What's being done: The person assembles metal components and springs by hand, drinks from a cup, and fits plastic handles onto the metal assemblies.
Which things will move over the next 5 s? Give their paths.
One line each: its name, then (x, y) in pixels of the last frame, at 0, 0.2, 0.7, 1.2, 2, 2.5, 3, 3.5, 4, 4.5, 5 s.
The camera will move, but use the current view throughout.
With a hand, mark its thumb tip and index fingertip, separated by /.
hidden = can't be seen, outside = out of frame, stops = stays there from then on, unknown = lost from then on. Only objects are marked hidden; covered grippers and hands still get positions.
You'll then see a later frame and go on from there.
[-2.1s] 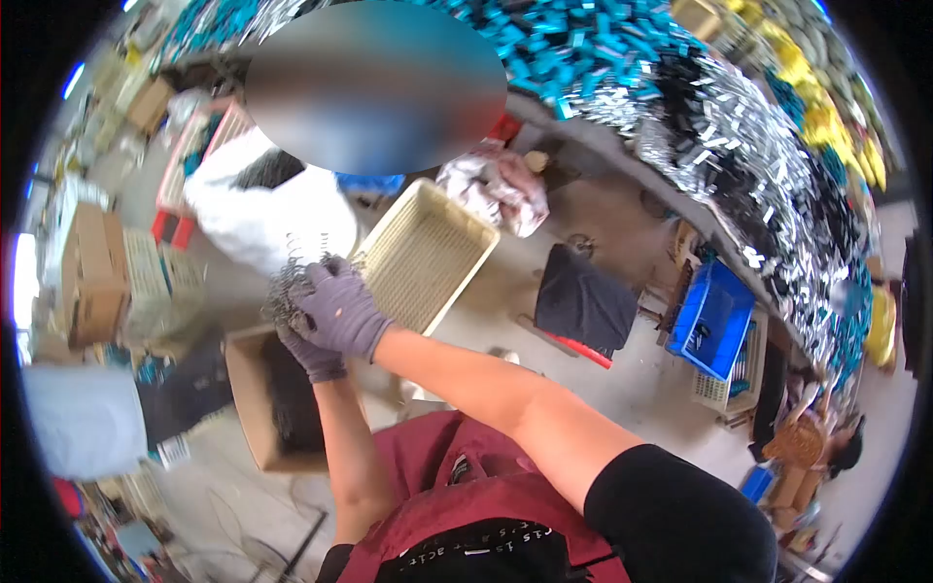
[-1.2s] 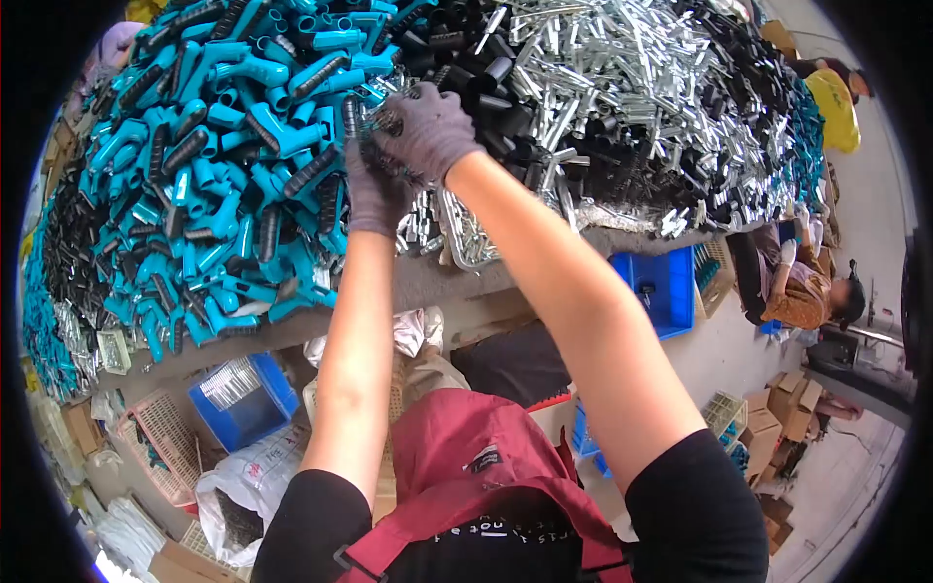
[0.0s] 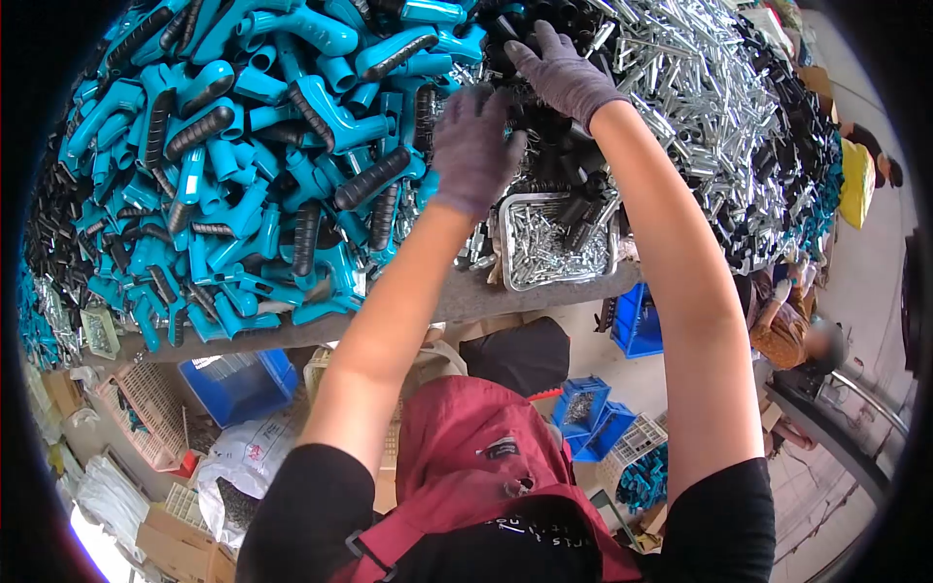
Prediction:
narrow silver metal tube: hidden hidden hidden hidden hidden hidden hidden hidden hidden (631, 273) (573, 332)
wide silver metal sleeve: hidden hidden hidden hidden hidden hidden hidden hidden (672, 173) (663, 279) (591, 333)
left hand: (519, 123)/(501, 92) (547, 92)/(536, 66) (508, 160)/(525, 131) (440, 424)/(428, 420) (533, 312)/(527, 303) (529, 323)/(528, 315) (519, 384)/(520, 376) (594, 315)/(596, 302) (609, 228)/(604, 216) (622, 290)/(620, 270) (581, 343)/(574, 317)
right hand: (509, 51)/(545, 23) (506, 66)/(528, 40) (618, 256)/(623, 236) (578, 440)/(584, 440) (613, 373)/(607, 371) (563, 381)/(560, 379) (612, 344)/(612, 342) (638, 200)/(635, 192) (655, 184)/(658, 168) (676, 281)/(669, 270) (588, 339)/(579, 322)

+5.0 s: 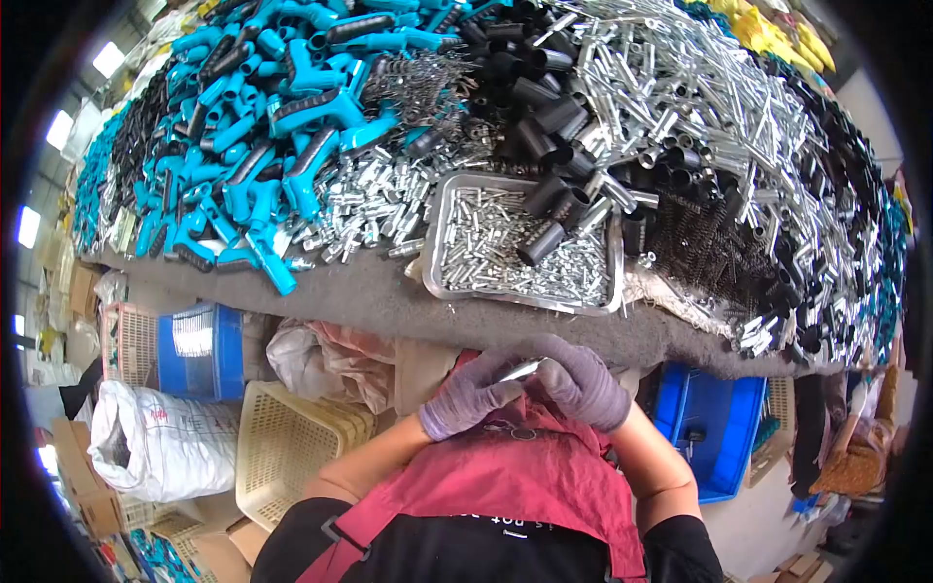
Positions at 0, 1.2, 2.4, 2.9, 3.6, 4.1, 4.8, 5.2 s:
narrow silver metal tube: (518, 372) (412, 315) hidden hidden (643, 412) (517, 275) (506, 296) (510, 357)
wide silver metal sleeve: (545, 366) (419, 273) (638, 346) (631, 337) (669, 399) (532, 232) (530, 251) (548, 338)
thin metal pin with thick end: hidden hidden hidden hidden (601, 442) (588, 381) (561, 285) (575, 312)
left hand: (523, 385)/(530, 354) (419, 332)/(424, 343) (636, 375)/(641, 337) (631, 356)/(627, 321) (653, 426)/(640, 411) (540, 282)/(532, 268) (530, 321)/(527, 286) (519, 385)/(518, 351)
right hand: (533, 370)/(526, 345) (518, 145)/(520, 126) (683, 392)/(677, 392) (674, 369)/(673, 369) (624, 455)/(614, 439) (582, 278)/(575, 271) (595, 264)/(577, 258) (535, 395)/(534, 373)

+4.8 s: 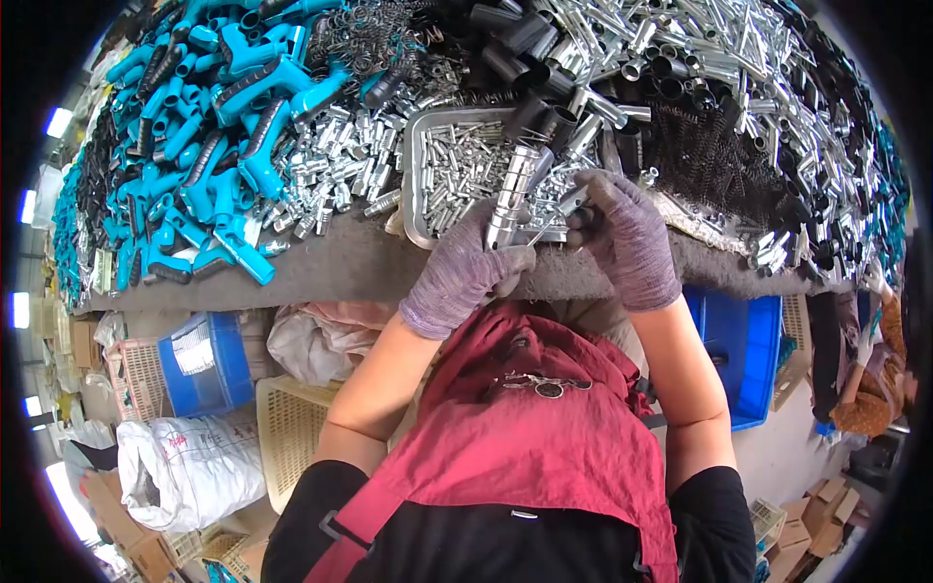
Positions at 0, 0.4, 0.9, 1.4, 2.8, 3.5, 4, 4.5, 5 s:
narrow silver metal tube: (500, 233) (514, 303) (371, 195) (360, 212) stops
wide silver metal sleeve: (519, 178) (551, 275) (385, 152) (376, 165) stops
thin metal pin with thick end: (561, 211) (581, 241) (599, 270) (600, 270) (606, 264) (606, 263) (599, 264) (614, 263) (607, 262)
left hand: (532, 257)/(523, 219) (532, 332)/(524, 294) (388, 199)/(375, 175) (587, 282)/(590, 267) (582, 272)/(586, 263) (593, 272)/(593, 264) (587, 271)/(592, 264) (582, 270)/(586, 260) (580, 274)/(585, 261)
right hand: (597, 182)/(575, 178) (551, 341)/(546, 316) (627, 283)/(624, 267) (622, 276)/(615, 266) (624, 271)/(628, 253) (733, 311)/(736, 303) (708, 302)/(708, 299) (733, 306)/(734, 300) (630, 274)/(634, 265)

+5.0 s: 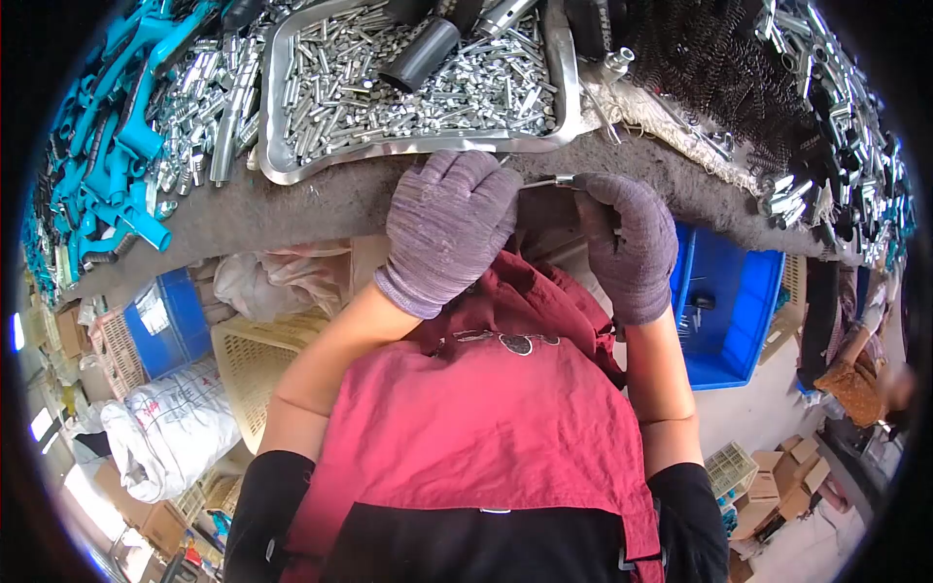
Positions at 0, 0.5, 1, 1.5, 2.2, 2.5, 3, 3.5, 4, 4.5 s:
thin metal pin with thick end: (545, 182) (539, 182) (538, 186) (538, 191) (542, 191) (548, 191) (548, 190) (538, 182) (528, 180) (525, 179)
left hand: (502, 199)/(509, 180) (502, 209)/(509, 180) (520, 211)/(516, 182) (520, 208)/(510, 188) (510, 204)/(519, 185) (514, 200)/(523, 185) (524, 201)/(524, 191) (559, 158)/(567, 114) unknown
right hand: (583, 203)/(588, 191) (570, 204)/(567, 180) (564, 216)/(566, 192) (564, 200)/(571, 178) (564, 212)/(570, 186) (573, 211)/(575, 179) (566, 213)/(573, 174) (572, 199)/(578, 169) (570, 190)/(575, 161) (571, 188)/(580, 161)

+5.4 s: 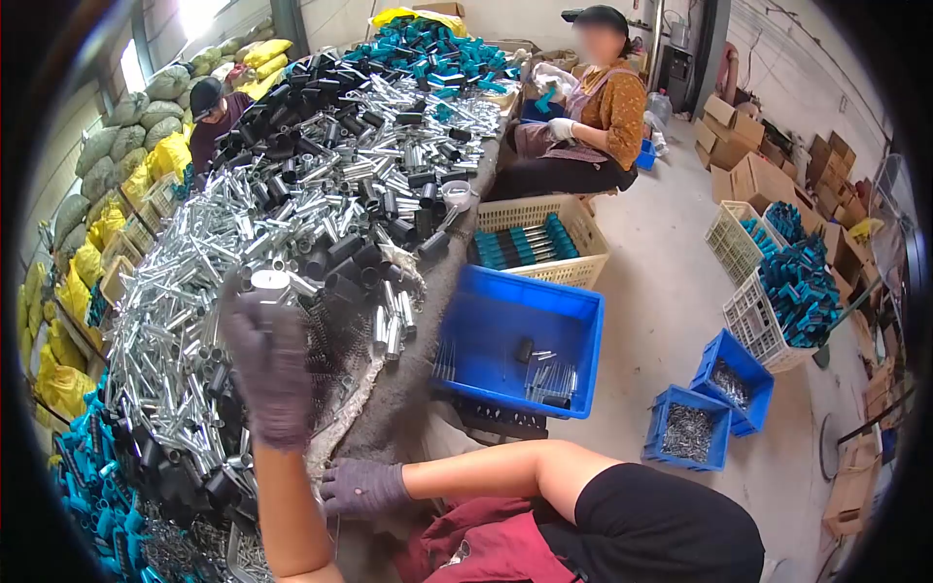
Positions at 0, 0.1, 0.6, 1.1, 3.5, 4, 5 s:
left hand: (273, 300)/(235, 271) (190, 305)/(163, 289) (205, 382)/(183, 371) (344, 534)/(327, 518) outside outside outside
right hand: (346, 517)/(330, 509) (347, 518)/(333, 508) (352, 518)/(344, 508) (343, 521)/(329, 507) (318, 467)/(316, 458) (328, 453)/(322, 443) (331, 461)/(322, 454)

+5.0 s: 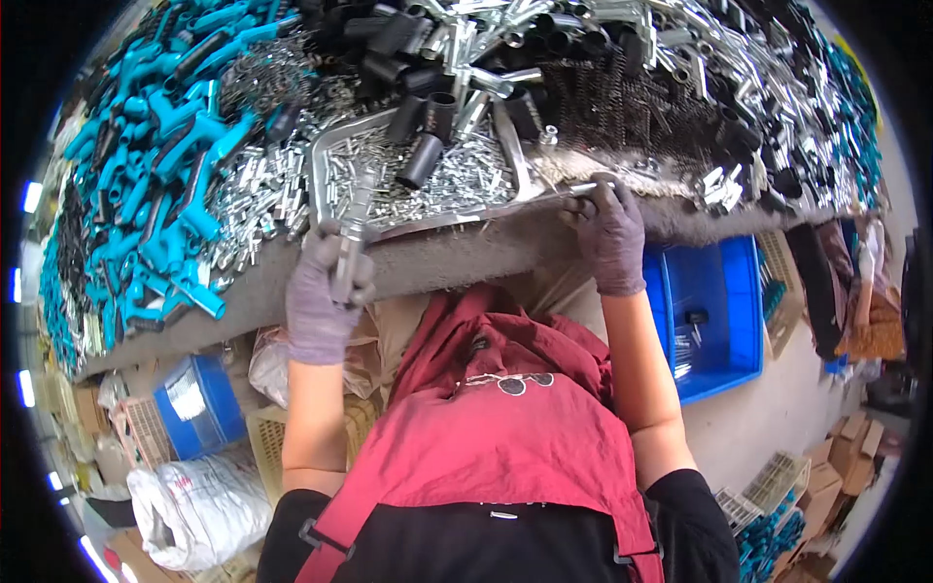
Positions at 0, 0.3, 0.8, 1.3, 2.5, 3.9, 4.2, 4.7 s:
narrow silver metal tube: (345, 273) (453, 268) (493, 276) (482, 283) (489, 281) (500, 293) (496, 289) (444, 297)
wide silver metal sleeve: (356, 222) (480, 234) (518, 256) (506, 265) (518, 263) (522, 268) (513, 264) (455, 278)
thin metal pin with thick end: (561, 194) (583, 194) (596, 206) (589, 218) (554, 232) hidden hidden hidden
left hand: (325, 237)/(336, 228) (461, 253)/(451, 225) (495, 277)/(499, 265) (483, 284)/(490, 274) (489, 284)/(496, 273) (497, 298)/(503, 288) (490, 290)/(499, 287) (432, 296)/(456, 293)
right hand: (593, 191)/(589, 177) (636, 183)/(624, 174) (656, 186)/(640, 173) (648, 186)/(630, 174) (565, 223)/(556, 212) (546, 234)/(529, 233) (538, 229)/(516, 236) (454, 242)/(462, 239)

